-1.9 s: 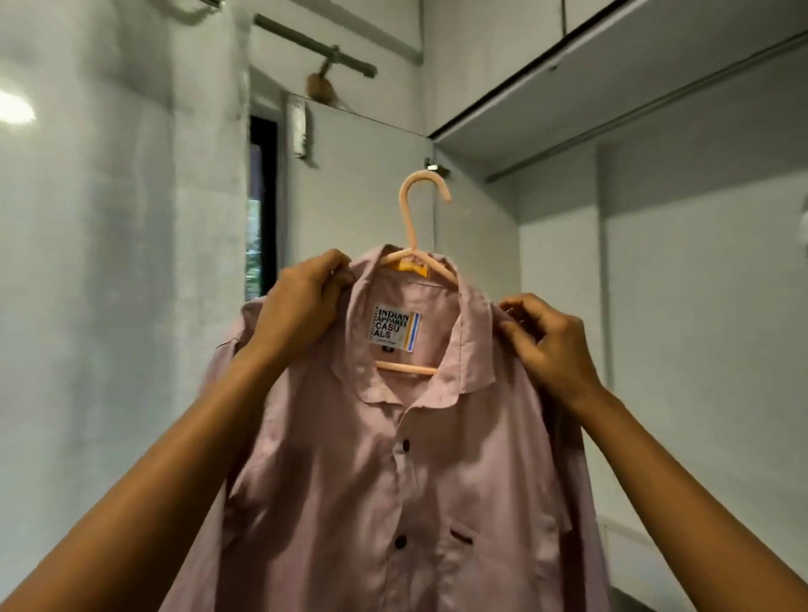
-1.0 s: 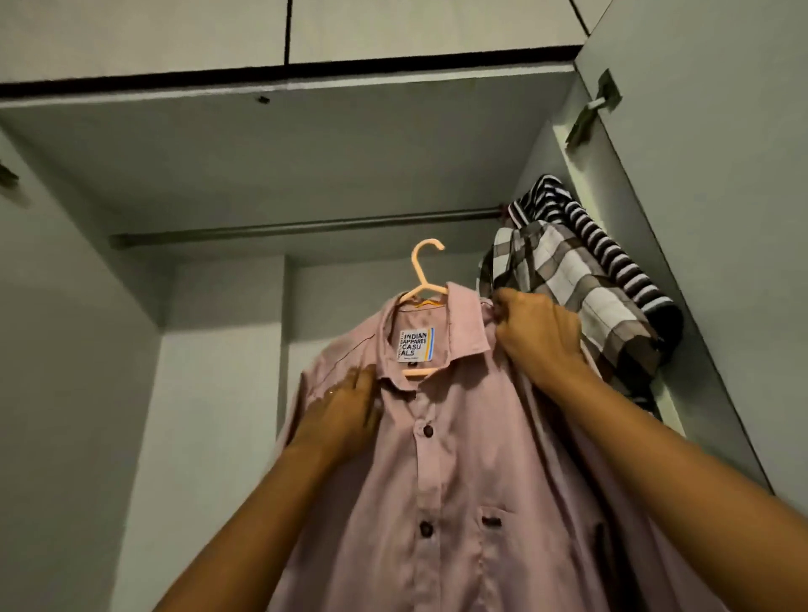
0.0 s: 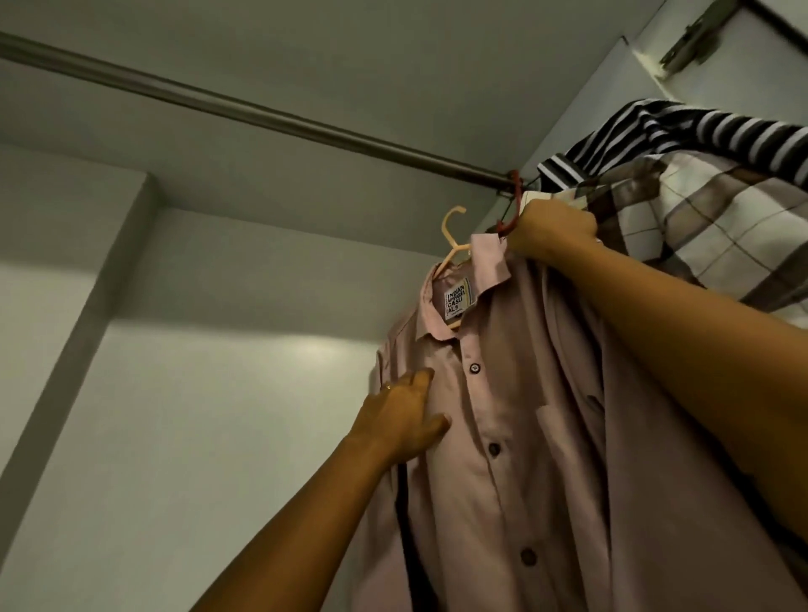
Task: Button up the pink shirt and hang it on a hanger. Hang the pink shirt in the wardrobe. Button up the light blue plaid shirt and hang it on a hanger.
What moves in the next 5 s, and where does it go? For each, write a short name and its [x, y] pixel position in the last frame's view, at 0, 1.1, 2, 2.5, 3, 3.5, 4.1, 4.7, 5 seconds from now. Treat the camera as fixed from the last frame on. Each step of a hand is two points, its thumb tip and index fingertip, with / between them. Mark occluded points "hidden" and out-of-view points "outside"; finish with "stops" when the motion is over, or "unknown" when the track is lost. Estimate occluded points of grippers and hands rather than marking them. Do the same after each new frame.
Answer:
pink shirt on a peach hanger: [511, 435] [627, 596] hidden hidden hidden hidden hidden hidden hidden
left hand: [450, 412]/[430, 361] [532, 491]/[508, 458] unknown
right hand: [514, 228]/[532, 219] [606, 426]/[592, 393] unknown

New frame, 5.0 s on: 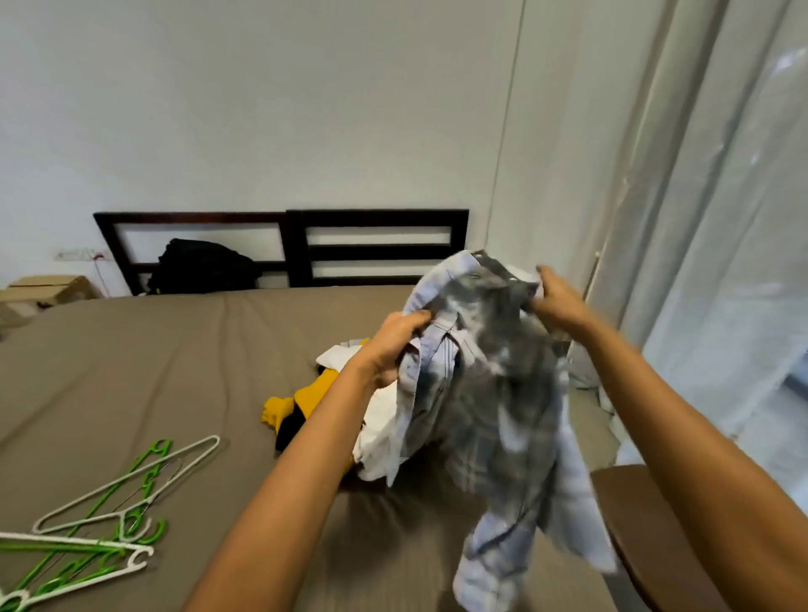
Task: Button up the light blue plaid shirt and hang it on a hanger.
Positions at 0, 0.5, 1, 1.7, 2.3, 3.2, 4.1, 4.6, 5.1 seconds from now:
light blue plaid shirt: [492, 404] [480, 417] [523, 430] [504, 540] [469, 556] [445, 519] [437, 519] [443, 519] [464, 528]
left hand: [431, 313]/[443, 328] [499, 97]/[489, 155] [401, 251]/[376, 253] [349, 365]/[340, 359] [352, 356]/[345, 357] outside/[407, 597] [391, 584]/[391, 595] [401, 571]/[398, 571] [445, 548]/[444, 547]
right hand: [518, 296]/[528, 283] [495, 294]/[492, 272] [603, 168]/[595, 193] [584, 344]/[573, 335] [484, 335]/[484, 327] [455, 608]/[466, 596] [447, 588]/[467, 577] [471, 579]/[474, 581] [500, 574]/[497, 573]

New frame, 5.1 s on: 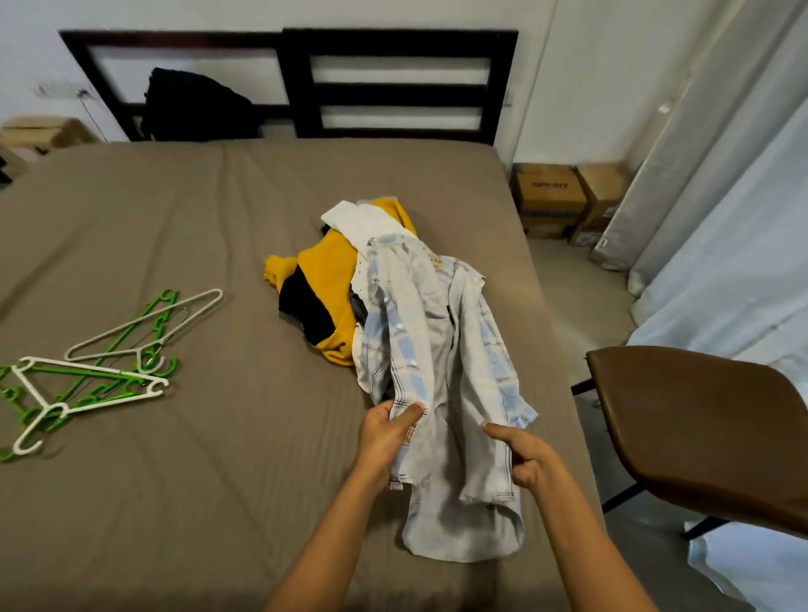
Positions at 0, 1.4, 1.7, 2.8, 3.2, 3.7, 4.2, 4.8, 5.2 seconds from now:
light blue plaid shirt: [444, 391] [443, 411] [442, 415] [442, 428] [446, 424] [444, 418] [443, 417] [445, 416] [451, 420]
left hand: [422, 408]/[422, 406] [459, 433]/[457, 439] [453, 434]/[449, 435] [459, 457]/[429, 474] [460, 443]/[432, 463] [460, 452]/[467, 465] [443, 446]/[458, 452] [456, 430]/[454, 437] [451, 443]/[443, 435]
right hand: [478, 434]/[475, 432] [465, 435]/[459, 435] [456, 437]/[454, 444] [464, 453]/[454, 469] [465, 453]/[461, 449] [462, 462]/[463, 454] [455, 455]/[455, 467] [459, 445]/[457, 433] [479, 432]/[478, 431]

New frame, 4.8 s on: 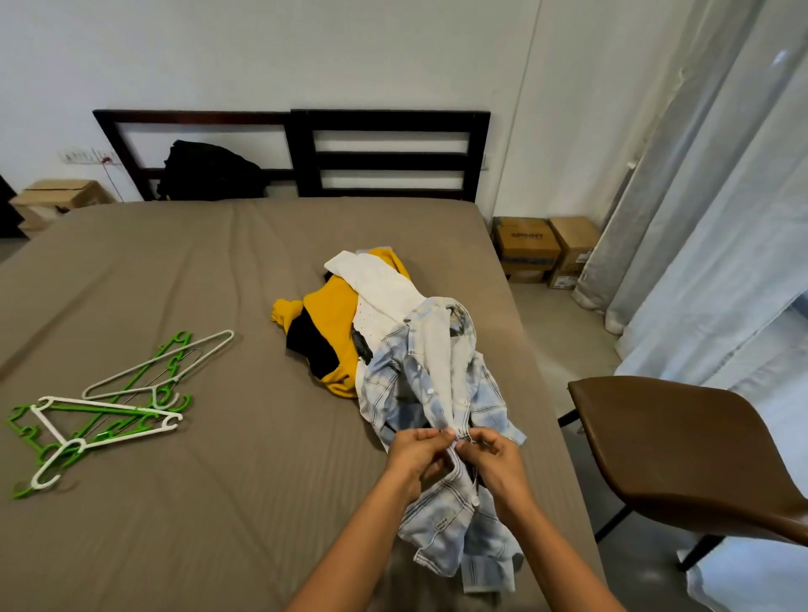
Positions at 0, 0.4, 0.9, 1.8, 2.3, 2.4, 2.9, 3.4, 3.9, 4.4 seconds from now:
light blue plaid shirt: [444, 423] [450, 426] [447, 434] [448, 445] [446, 447] [445, 447] [442, 440] stops
left hand: [454, 434]/[453, 440] [450, 444]/[444, 440] [438, 439]/[443, 439] [451, 449]/[427, 436] [444, 450]/[420, 435] [444, 451]/[421, 436] [439, 451]/[431, 452] [447, 439]/[430, 446] [438, 449]/[416, 442] [437, 448]/[418, 445]
right hand: [457, 447]/[455, 437] [473, 435]/[472, 433] [457, 438]/[451, 438] [454, 450]/[449, 448] [454, 457]/[443, 463] [457, 454]/[446, 462] [445, 452]/[443, 454] [440, 460]/[447, 463] [437, 465]/[446, 468] [441, 474]/[451, 472]

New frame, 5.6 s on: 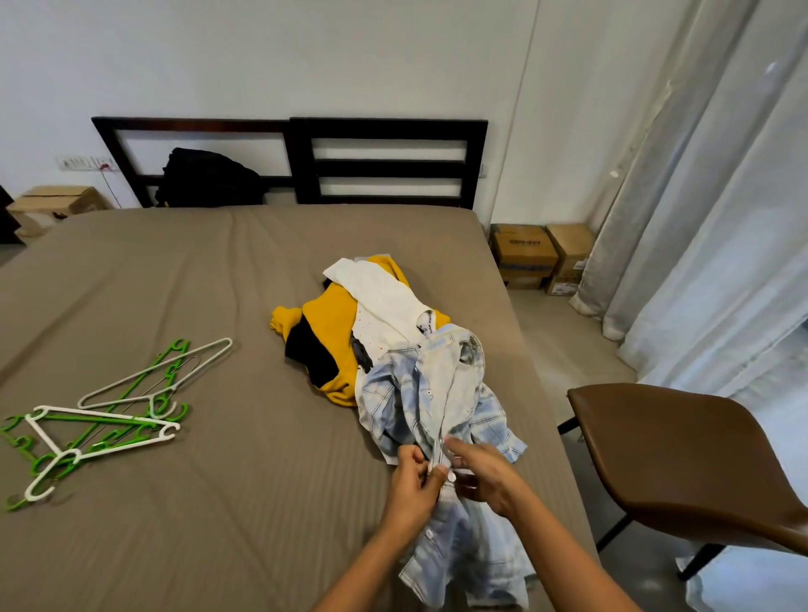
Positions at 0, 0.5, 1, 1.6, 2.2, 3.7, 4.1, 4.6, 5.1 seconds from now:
light blue plaid shirt: [448, 442] [444, 439] [453, 451] [455, 452] [457, 451] [453, 442] [452, 446] [452, 448] [455, 459]
left hand: [442, 467]/[427, 465] [450, 424]/[437, 453] [441, 427]/[452, 424] [457, 432]/[454, 426] [454, 435]/[454, 425] [460, 441]/[451, 450] [455, 442]/[445, 447] [456, 471]/[444, 459] [462, 439]/[438, 441]
right hand: [440, 447]/[446, 462] [440, 461]/[446, 454] [480, 434]/[479, 433] [468, 434]/[470, 427] [460, 437]/[459, 443] [454, 453]/[456, 451] [460, 450]/[460, 453] [457, 469]/[462, 464] [462, 464]/[462, 456]

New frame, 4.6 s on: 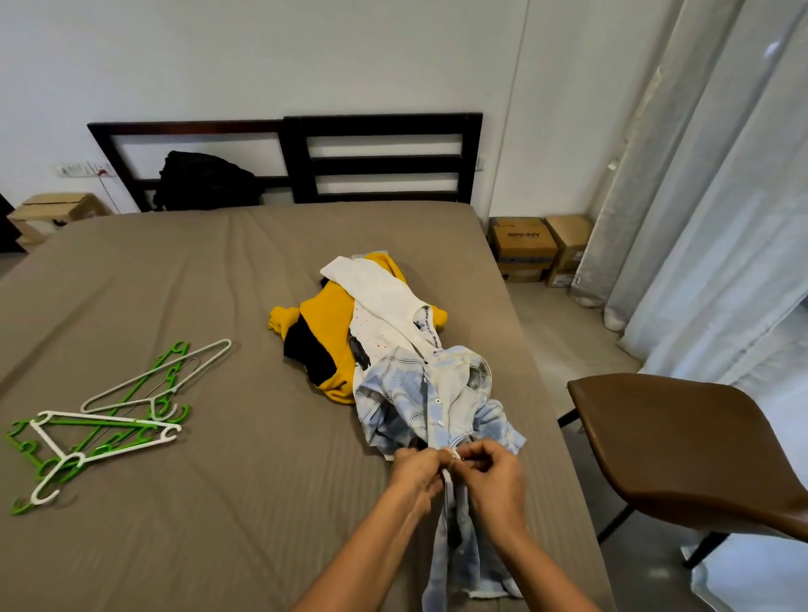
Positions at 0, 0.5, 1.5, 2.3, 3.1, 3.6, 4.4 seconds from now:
light blue plaid shirt: [446, 442] [448, 452] [447, 455] [455, 470] [456, 472] [456, 477] [452, 485]
left hand: [449, 464]/[438, 453] [455, 432]/[431, 435] [442, 445]/[426, 444] [444, 430]/[440, 440] [451, 421]/[445, 419] [447, 421]/[441, 424] [436, 427]/[434, 431]
right hand: [450, 462]/[454, 457] [454, 457]/[454, 449] [458, 465]/[461, 461] [462, 442]/[461, 451] [463, 420]/[461, 418] [449, 429]/[449, 426] [444, 439]/[447, 438]

